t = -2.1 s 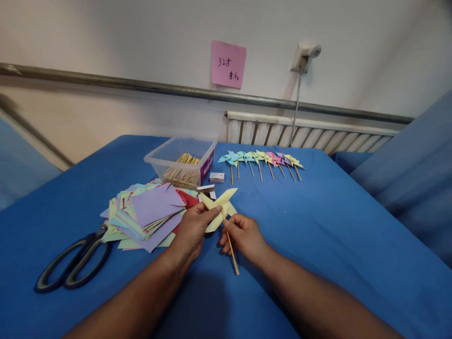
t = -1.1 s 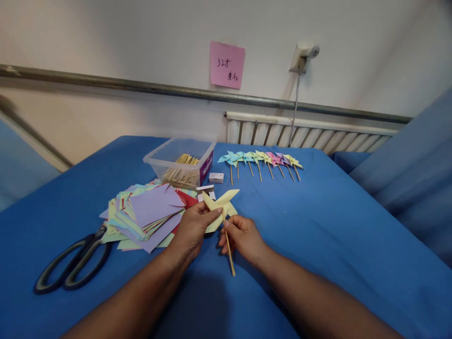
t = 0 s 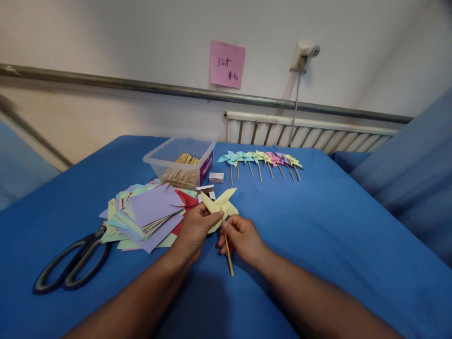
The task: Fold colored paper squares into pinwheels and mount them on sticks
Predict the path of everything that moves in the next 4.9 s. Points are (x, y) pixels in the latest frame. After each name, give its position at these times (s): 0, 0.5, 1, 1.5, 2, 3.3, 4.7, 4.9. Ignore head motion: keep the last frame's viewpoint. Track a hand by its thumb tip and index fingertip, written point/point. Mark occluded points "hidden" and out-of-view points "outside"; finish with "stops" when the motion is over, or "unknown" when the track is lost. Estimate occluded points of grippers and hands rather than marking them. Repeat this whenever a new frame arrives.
left hand: (227, 212)/(223, 210) (225, 211)/(222, 208) (223, 206)/(222, 211) (215, 201)/(219, 203) (218, 201)/(218, 201) (223, 208)/(222, 210) stops
right hand: (219, 220)/(223, 232) (216, 224)/(223, 231) (218, 221)/(224, 229) (220, 220)/(224, 226) (223, 218)/(220, 227) (222, 228)/(227, 220) stops

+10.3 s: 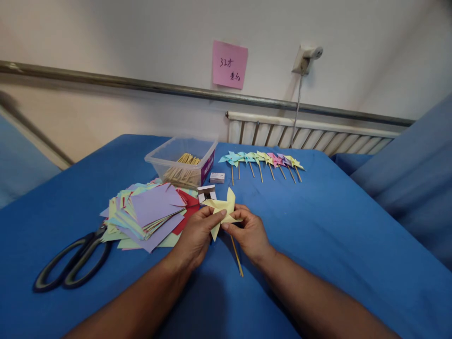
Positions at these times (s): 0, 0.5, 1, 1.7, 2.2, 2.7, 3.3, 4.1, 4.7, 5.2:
yellow paper pinwheel on a stick: (225, 213) (225, 212) (225, 212) (225, 212) (230, 218) (226, 215) (222, 207) (223, 206) (218, 206) (207, 201)
left hand: (227, 209)/(224, 212) (226, 209)/(224, 211) (226, 210)/(224, 210) (227, 210)/(226, 209) (233, 215)/(234, 213) (228, 212)/(227, 211) (219, 204)/(220, 209) (221, 205)/(221, 208) (221, 207)/(220, 203) (210, 199)/(207, 200)
right hand: (222, 225)/(226, 221) (226, 221)/(231, 220) (225, 224)/(233, 214) (237, 211)/(239, 204) (239, 209)/(235, 209) (245, 202)/(236, 211) (223, 222)/(224, 221) (224, 221)/(224, 219) (217, 223)/(218, 224) (211, 233)/(217, 234)

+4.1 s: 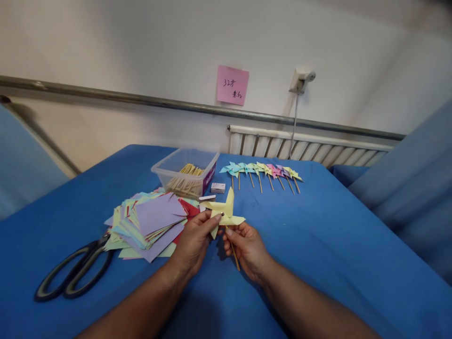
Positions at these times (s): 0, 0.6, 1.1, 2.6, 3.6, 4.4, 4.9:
yellow paper pinwheel on a stick: (224, 216) (220, 216) (209, 211) (200, 204) (197, 198) (238, 168) (236, 169)
left hand: (222, 215)/(223, 218) (222, 217)/(221, 214) (212, 209)/(209, 210) (203, 205)/(198, 199) (198, 200)/(197, 196) (224, 222)/(224, 221) (225, 227)/(226, 224)
right hand: (225, 231)/(225, 229) (219, 233)/(219, 234) (212, 243)/(218, 244) (204, 266)/(214, 260) (208, 251)/(216, 256) (240, 191)/(239, 198) (239, 193)/(241, 197)

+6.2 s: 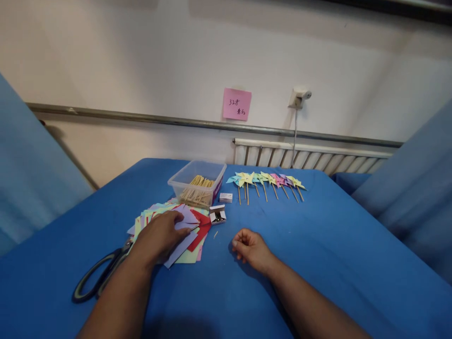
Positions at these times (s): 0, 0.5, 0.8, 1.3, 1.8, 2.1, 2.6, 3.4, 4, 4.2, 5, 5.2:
purple paper square with slits: (181, 219) (180, 218) (174, 216) (165, 195) (236, 230) (241, 224) (240, 224) (234, 227) (249, 218) (255, 213) (240, 224) (243, 230)
left hand: (189, 228)/(183, 218) (189, 222)/(184, 228) (178, 215)/(176, 223) (162, 198)/(153, 198) (235, 229)/(229, 220) (233, 229)/(231, 226) (228, 222)/(226, 227) (228, 222)/(219, 229) (226, 218)/(229, 226) (239, 218)/(241, 220) (236, 218)/(232, 219) (240, 223)/(237, 222)
right hand: (230, 243)/(235, 245) (230, 244)/(234, 246) (231, 246)/(235, 246) (229, 244)/(233, 246) (241, 227)/(239, 227) (247, 222)/(244, 220) (246, 222)/(240, 221) (244, 225)/(244, 240) (255, 216)/(250, 213) (261, 211)/(257, 211) (255, 215)/(245, 219) (249, 219)/(251, 225)

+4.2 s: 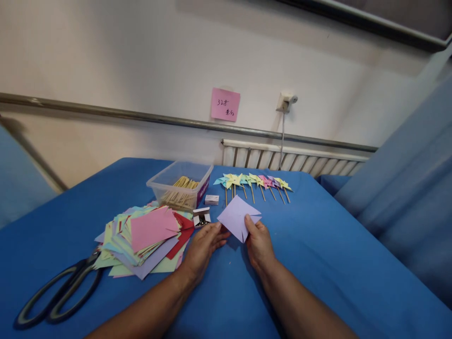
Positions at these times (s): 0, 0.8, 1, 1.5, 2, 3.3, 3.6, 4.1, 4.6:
purple paper square with slits: (239, 218) (224, 231) (226, 238) (231, 224) (225, 225) (215, 223) (215, 222) (220, 223) (221, 224)
left hand: (222, 223)/(225, 225) (219, 223)/(216, 224) (224, 229)/(222, 228) (225, 228)/(225, 227) (220, 224)/(215, 229) (218, 223)/(218, 214) (216, 222)/(216, 212) (217, 223)/(222, 218) (218, 223)/(223, 220)
right hand: (247, 216)/(242, 215) (240, 220)/(230, 224) (234, 224)/(236, 230) (240, 218)/(240, 222) (236, 221)/(238, 229) (235, 227)/(241, 214) (227, 241)/(224, 222) (228, 229)/(228, 232) (231, 225)/(234, 236)

